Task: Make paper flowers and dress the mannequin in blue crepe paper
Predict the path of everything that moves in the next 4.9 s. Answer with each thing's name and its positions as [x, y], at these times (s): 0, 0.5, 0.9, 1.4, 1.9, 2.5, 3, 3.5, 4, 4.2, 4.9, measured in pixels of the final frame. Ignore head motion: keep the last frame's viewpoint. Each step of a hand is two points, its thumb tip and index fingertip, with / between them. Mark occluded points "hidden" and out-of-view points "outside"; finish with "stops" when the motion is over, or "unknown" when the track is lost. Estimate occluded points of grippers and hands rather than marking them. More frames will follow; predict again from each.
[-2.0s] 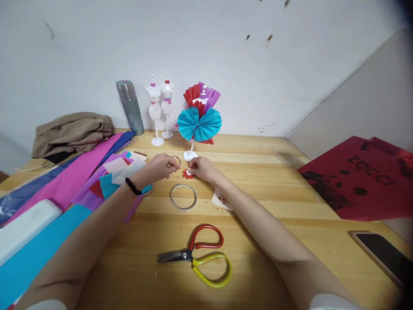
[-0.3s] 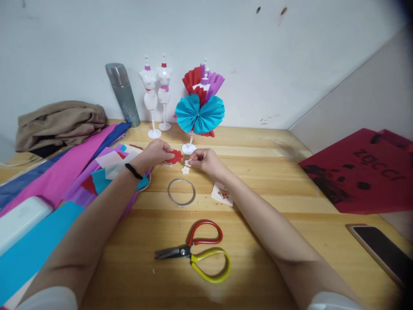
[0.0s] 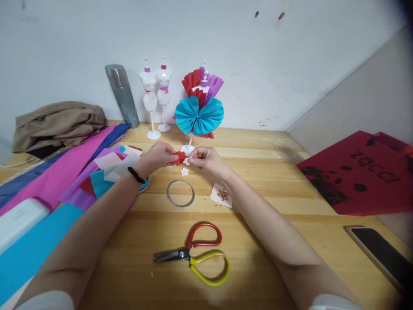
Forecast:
large red paper flower: [179, 158] [183, 161] [183, 162] [183, 159] [184, 174] stops
small white paper flower: [187, 161] [189, 155] [188, 156] [193, 150] [189, 153] stops
left hand: [177, 159]/[175, 162] [186, 160]/[184, 162] [189, 157]/[184, 163] [185, 162]/[182, 166] [192, 163]/[188, 160] [190, 158]/[186, 161] [189, 157]/[186, 161] [184, 158]/[185, 158] [188, 157]/[183, 163] stops
right hand: [186, 160]/[190, 161] [185, 158]/[187, 151] [186, 156]/[191, 156] [192, 150]/[198, 152] [188, 153]/[191, 150] [188, 153]/[191, 155] [189, 152]/[191, 156] [187, 152]/[193, 155] [186, 153]/[191, 157] stops

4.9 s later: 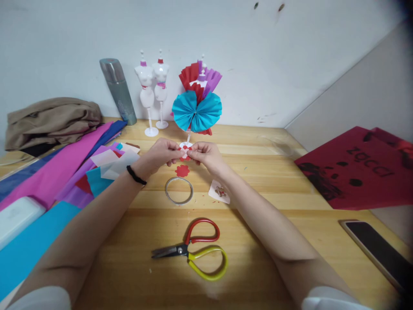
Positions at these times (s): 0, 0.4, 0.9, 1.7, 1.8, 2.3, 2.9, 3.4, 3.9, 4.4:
small red paper flower: [185, 152] [185, 152] [185, 153] [185, 155] [185, 155] [184, 154] [190, 144] [193, 116] [190, 115] [187, 131]
small white paper flower: [185, 152] [185, 152] [185, 153] [185, 155] [185, 155] [184, 154] [190, 144] [193, 116] [190, 115] [187, 132]
left hand: [184, 154]/[181, 159] [185, 154]/[181, 159] [188, 155]/[181, 159] [188, 156]/[182, 159] [186, 156]/[182, 160] [187, 156]/[181, 160] [175, 143]/[175, 147] [180, 149]/[177, 155] [182, 151]/[179, 157] [178, 142]/[174, 153]
right hand: [185, 151]/[189, 154] [185, 150]/[191, 156] [186, 150]/[189, 155] [184, 152]/[189, 156] [184, 153]/[189, 157] [183, 154]/[189, 157] [193, 141]/[197, 145] [197, 113]/[197, 118] [192, 111]/[192, 118] [189, 129]/[190, 135]

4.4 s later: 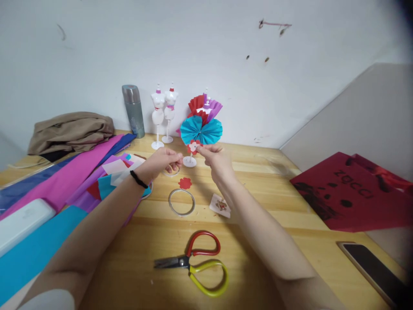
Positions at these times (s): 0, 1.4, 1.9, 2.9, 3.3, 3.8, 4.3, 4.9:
small red paper flower: [194, 147] [193, 176] [195, 166] [207, 165] [207, 165] [208, 169] stops
small white paper flower: [193, 147] [192, 176] [194, 166] hidden hidden hidden hidden hidden
left hand: [185, 156]/[181, 166] [192, 177]/[188, 180] [195, 168]/[193, 171] [204, 164]/[206, 167] [201, 163]/[207, 166] [203, 164]/[207, 168] [207, 169]/[212, 171] [206, 168]/[211, 171]
right hand: [195, 146]/[196, 151] [192, 175]/[196, 176] [198, 169]/[201, 170] [206, 165]/[210, 169] [206, 168]/[210, 170] [205, 173]/[213, 172] [216, 163]/[215, 171] [210, 161]/[213, 170]

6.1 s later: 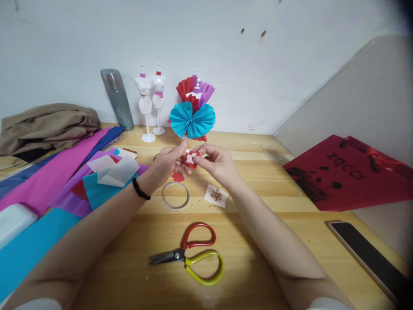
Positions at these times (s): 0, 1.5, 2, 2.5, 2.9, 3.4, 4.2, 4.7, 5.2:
small red paper flower: [190, 158] [194, 171] [194, 161] [189, 164] [188, 164] [188, 166] [188, 163] [196, 171] [196, 170]
small white paper flower: [190, 158] [193, 171] [193, 161] [189, 164] [188, 165] [187, 166] [188, 163] [196, 171] [196, 170]
left hand: [189, 140]/[193, 161] [176, 172]/[173, 177] [162, 145]/[166, 150] [193, 169]/[187, 171] [188, 166]/[183, 170] [186, 167]/[184, 171] [173, 149]/[174, 153] [163, 143]/[163, 151] [149, 134]/[147, 141]
right hand: [192, 157]/[197, 161] [193, 172]/[196, 173] [192, 162]/[198, 164] [186, 165]/[192, 167] [186, 165]/[192, 167] [187, 165]/[192, 167] [188, 163]/[193, 166] [196, 172]/[200, 174] [198, 171]/[199, 169]

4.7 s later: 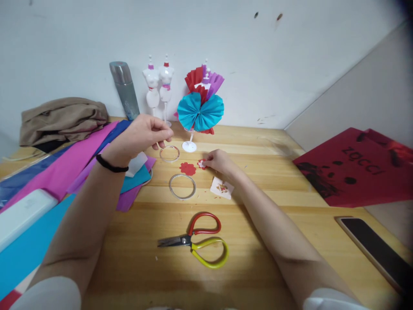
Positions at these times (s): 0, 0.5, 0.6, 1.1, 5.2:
left hand: [172, 134]/[171, 142] [158, 125]/[156, 131] [160, 125]/[157, 133] [165, 129]/[162, 138] [161, 195]/[167, 196]
right hand: [202, 165]/[206, 167] [204, 164]/[205, 162] [203, 164]/[206, 163] [206, 160]/[205, 163] [200, 197]/[192, 196]

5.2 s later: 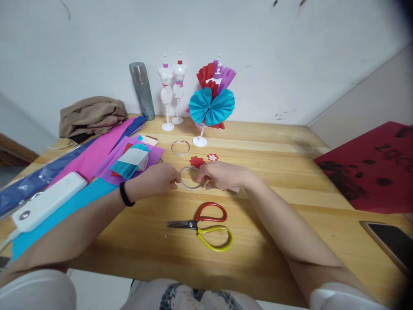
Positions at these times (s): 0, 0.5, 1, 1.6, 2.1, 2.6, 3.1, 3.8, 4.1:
scissors with red and yellow handles: [197, 226] [197, 226] [197, 226] [197, 226] [197, 226] [197, 226] [198, 224] [209, 176] [206, 172]
thin roll of white tape: [190, 177] [193, 168] [206, 152] [206, 150] [204, 153] [201, 154] [186, 141] [190, 143] [191, 144]
left hand: [171, 183]/[177, 184] [178, 159]/[182, 162] [191, 144]/[196, 142] [193, 145]/[204, 144] [190, 144]/[189, 152] [190, 150]/[187, 153] [179, 142]/[176, 146] [183, 147]/[181, 148] [185, 150]/[184, 151]
right hand: [208, 187]/[200, 186] [202, 177]/[207, 175] [226, 159]/[222, 158] [220, 161]/[218, 159] [217, 160]/[216, 159] [220, 146]/[214, 146] [209, 229]/[201, 219] [226, 177]/[200, 178] [218, 165]/[198, 175]

